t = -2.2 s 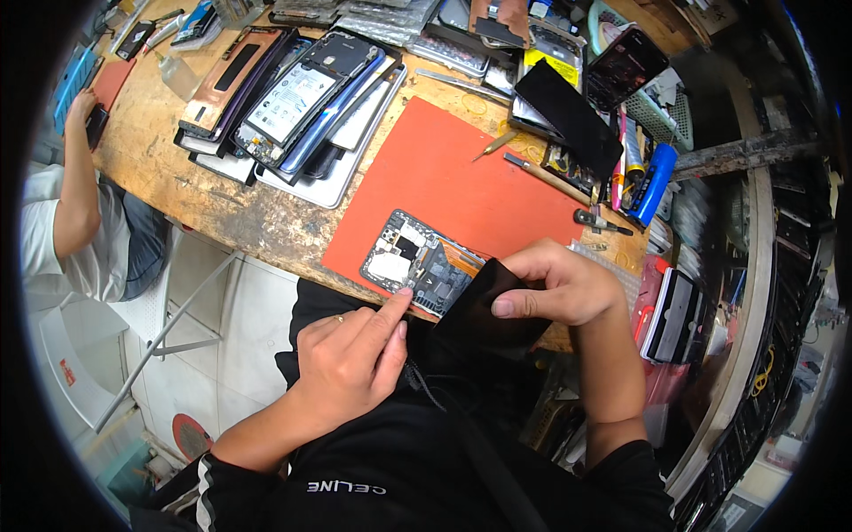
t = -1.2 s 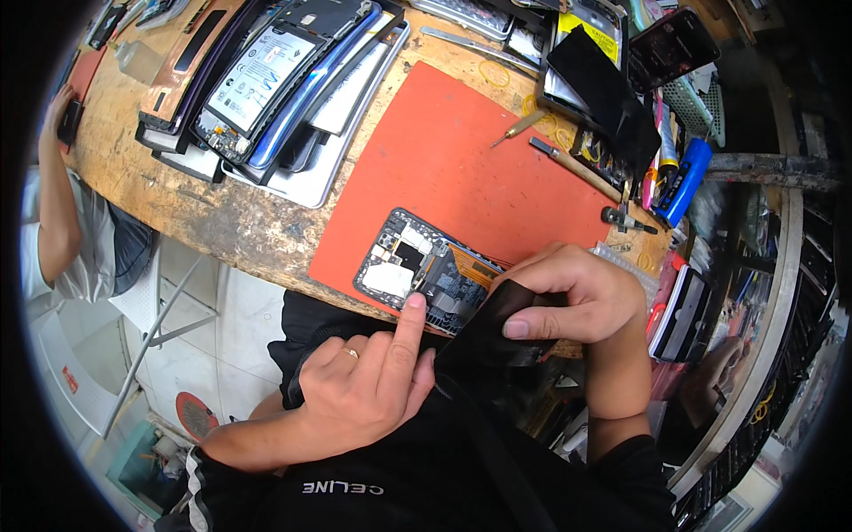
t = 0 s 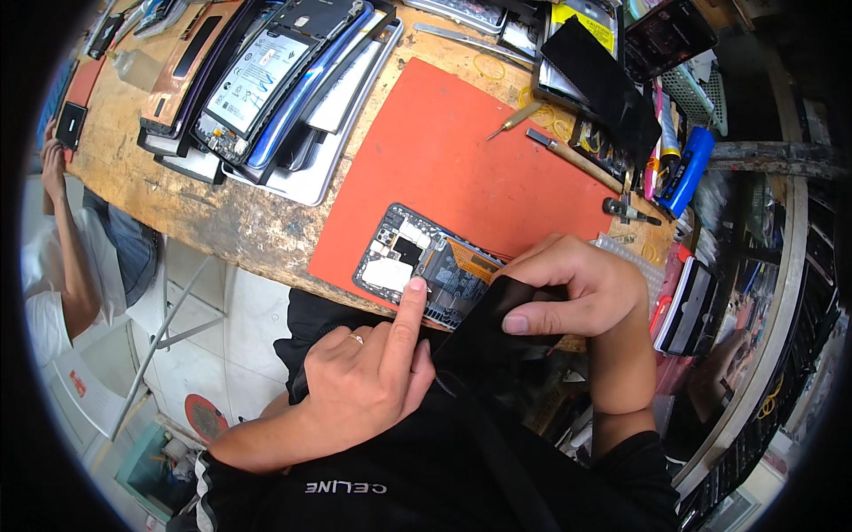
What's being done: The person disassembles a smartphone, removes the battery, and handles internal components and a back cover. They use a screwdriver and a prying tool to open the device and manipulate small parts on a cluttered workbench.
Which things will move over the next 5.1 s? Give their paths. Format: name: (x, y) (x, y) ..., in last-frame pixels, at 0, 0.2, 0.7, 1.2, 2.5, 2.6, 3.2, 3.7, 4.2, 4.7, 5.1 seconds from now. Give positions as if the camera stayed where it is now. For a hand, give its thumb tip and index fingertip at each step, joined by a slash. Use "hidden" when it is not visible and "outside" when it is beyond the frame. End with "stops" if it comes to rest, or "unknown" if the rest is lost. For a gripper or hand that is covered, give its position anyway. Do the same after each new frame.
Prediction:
black smartphone display panel: (497, 329) (495, 332) (495, 329) (516, 303) (520, 311) stops
left hand: (412, 361)/(411, 276) (413, 352)/(415, 279) (399, 357)/(409, 276) (399, 346)/(409, 284) (379, 333)/(402, 266) (377, 334)/(400, 267) (380, 330)/(401, 261) (410, 348)/(409, 283) (396, 345)/(403, 278) (378, 317)/(390, 275) (391, 327)/(407, 282)
right hand: (508, 329)/(497, 320) (507, 335)/(498, 327) (510, 335)/(483, 313) (506, 309)/(477, 268) (433, 239)/(440, 219) (433, 237)/(442, 219) (435, 240)/(431, 216) (445, 224)/(452, 206) (441, 225)/(450, 212) (507, 219)/(504, 205) (445, 314)/(438, 263)

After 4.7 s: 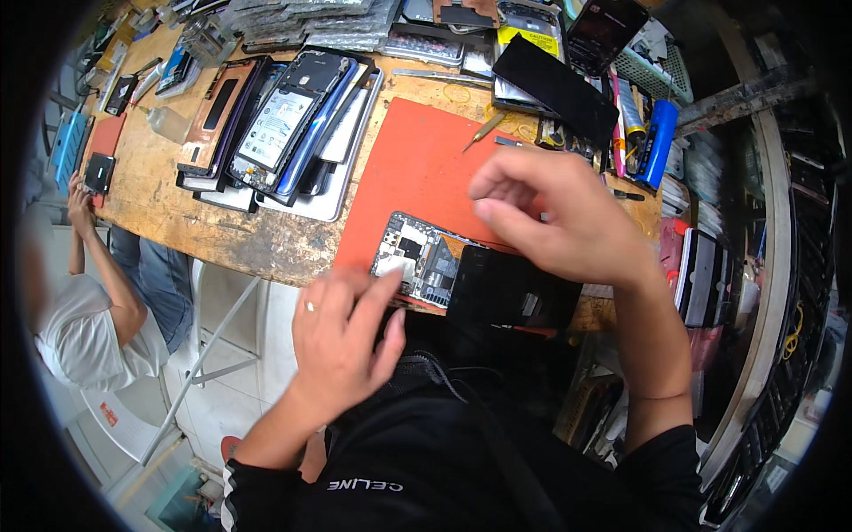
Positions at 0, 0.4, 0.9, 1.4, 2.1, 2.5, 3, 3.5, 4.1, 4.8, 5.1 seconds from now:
opened smartphone body with exposed circuit board: (438, 267) (438, 267) (418, 257) (444, 278) (460, 283) stops
black smartphone display panel: (514, 290) (514, 290) (514, 290) (517, 290) (524, 261) (524, 261) (524, 260) (537, 260) (530, 256) stops
left hand: (394, 314)/(398, 272) (407, 325)/(415, 279) (405, 343)/(414, 288) (405, 313)/(421, 243) (423, 313)/(421, 288) (424, 320)/(428, 308) (430, 324)/(428, 309) (439, 315)/(449, 299) (435, 310)/(447, 297) stops
right hand: (486, 210)/(482, 200) (450, 302)/(437, 258) (444, 332)/(439, 279) (444, 396)/(442, 384) (443, 317)/(426, 318) (452, 325)/(437, 327) (450, 328)/(440, 326) (486, 313)/(473, 314) (487, 309)/(475, 309) (482, 310)/(472, 310) (480, 312)/(471, 314)

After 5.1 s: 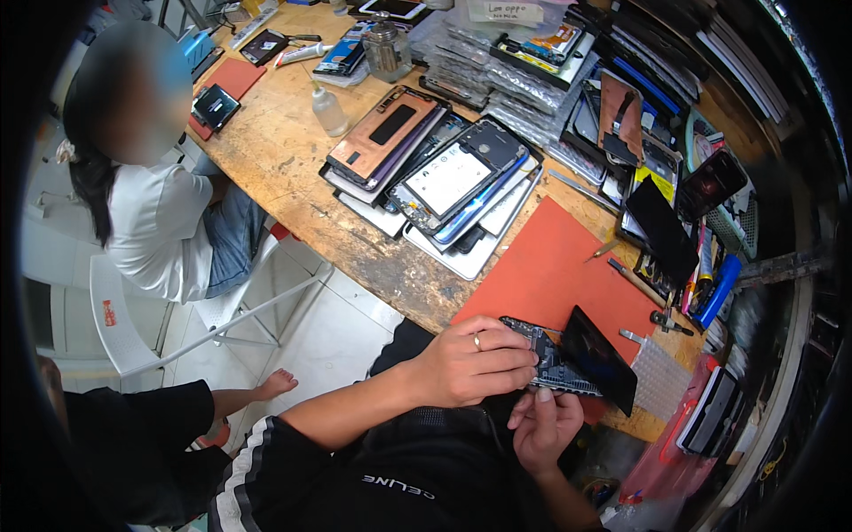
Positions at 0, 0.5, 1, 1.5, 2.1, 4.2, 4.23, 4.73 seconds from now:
opened smartphone body with exposed circuit board: (551, 359) (531, 361) (526, 361) (527, 361) (524, 361) (551, 328) stops
black smartphone display panel: (598, 359) (594, 357) (591, 359) (593, 358) (589, 359) (573, 378) stops
left hand: (512, 378)/(526, 372) (502, 383)/(514, 371) (501, 379)/(510, 371) (499, 376)/(509, 370) (499, 375)/(509, 369) (528, 322)/(529, 310) stops
right hand: (544, 391)/(534, 390) (521, 391)/(509, 390) (513, 391)/(506, 386) unknown

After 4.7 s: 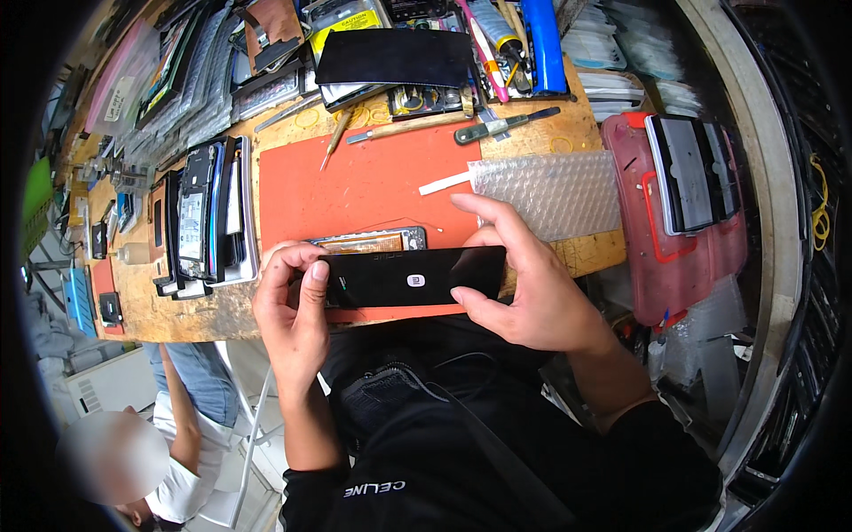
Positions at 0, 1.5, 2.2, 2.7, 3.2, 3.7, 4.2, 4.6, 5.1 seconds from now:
opened smartphone body with exposed circuit board: (369, 246) (350, 240) (349, 272) (340, 273) (312, 282) (312, 282) (312, 282) (312, 282) (330, 281)
black smartphone display panel: (413, 278) (389, 266) (379, 266) (368, 270) (388, 269) (392, 262) (384, 260) (374, 251) (354, 268)
left hand: (322, 263)/(321, 259) (298, 258)/(304, 255) (281, 257)/(290, 243) (268, 269)/(273, 256) outside outside outside outside (299, 45)/(317, 41)
right hand: (460, 290)/(458, 197) (475, 263)/(462, 200) (483, 270)/(477, 202) (456, 295)/(430, 203) (458, 298)/(445, 218) (458, 296)/(441, 223) (451, 293)/(437, 219) (441, 282)/(429, 216) (417, 289)/(375, 224)

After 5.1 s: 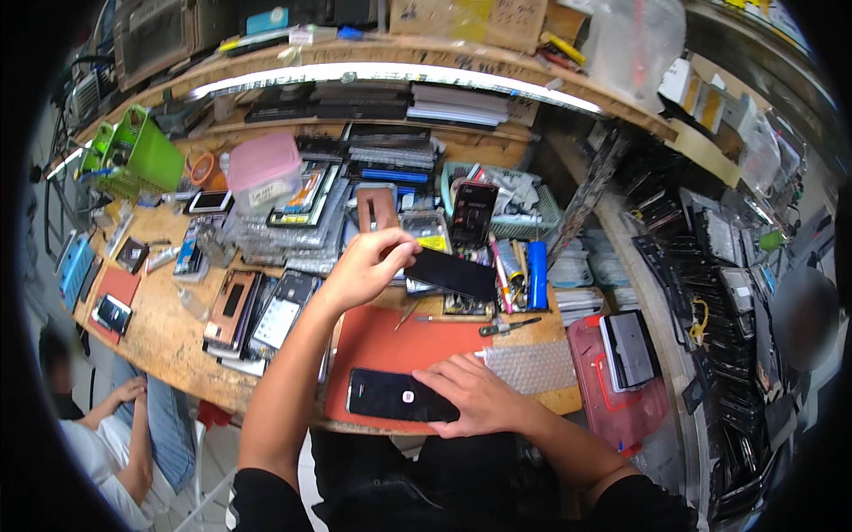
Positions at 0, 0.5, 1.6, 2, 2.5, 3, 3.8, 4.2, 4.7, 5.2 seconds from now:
opened smartphone body with exposed circuit board: (393, 396) (390, 352) (398, 353) stops
black smartphone display panel: (402, 396) (404, 347) stops
small brass screwdriver: (407, 313) hidden hidden hidden hidden (393, 300) (392, 283) (393, 274) (410, 272) (422, 281)
left hand: (412, 247)/(418, 248) (411, 281)/(411, 278) (402, 325)/(399, 319) (395, 319)/(390, 313) (391, 319)/(384, 311) (385, 313)/(381, 302) (374, 298)/(371, 291) (379, 266)/(373, 263) (380, 239)/(386, 262) (410, 273)/(404, 283)
right hand: (437, 423)/(421, 373) (424, 341)/(411, 308) (455, 298)/(462, 298) (454, 302)/(459, 298) (442, 321)/(446, 315) (447, 324)/(445, 312) (462, 290)/(460, 285) (429, 287)/(431, 279) (418, 292)/(421, 277) (417, 293)/(423, 285)

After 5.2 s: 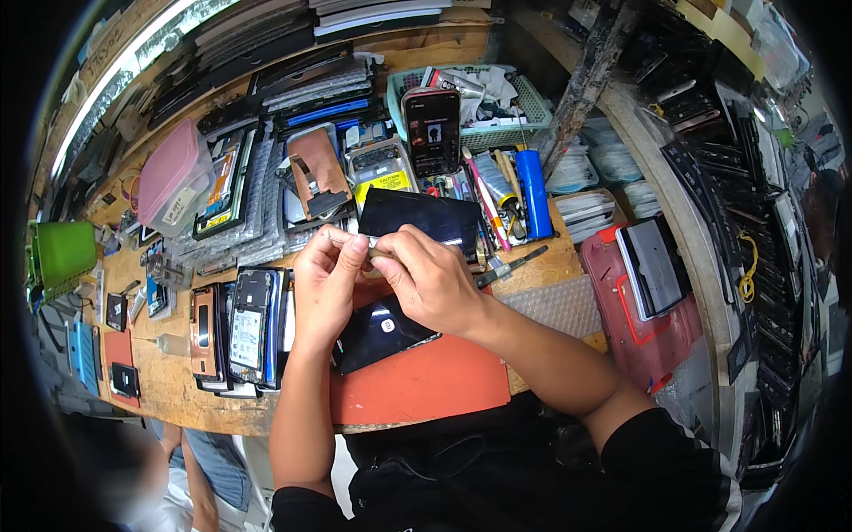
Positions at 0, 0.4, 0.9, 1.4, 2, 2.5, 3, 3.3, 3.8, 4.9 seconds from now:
small brass screwdriver: (377, 249) (371, 238) (455, 173) (443, 186) (359, 248) (364, 241) (362, 242) (344, 235) (355, 231) (353, 234)
left hand: (363, 237)/(361, 249) (327, 230)/(347, 248) (244, 214)/(266, 239) (255, 213)/(273, 239) (320, 218)/(326, 243) (341, 221)/(347, 239) (345, 227)/(343, 231) (310, 216)/(315, 221) (318, 218)/(325, 217) (308, 208)/(316, 225)
right hand: (378, 260)/(382, 249) (393, 240)/(396, 242) (473, 161)/(442, 198) (454, 169)/(437, 213) (369, 260)/(375, 268) (376, 242)/(373, 268) (371, 250)/(372, 266) (371, 252)/(372, 265) unknown

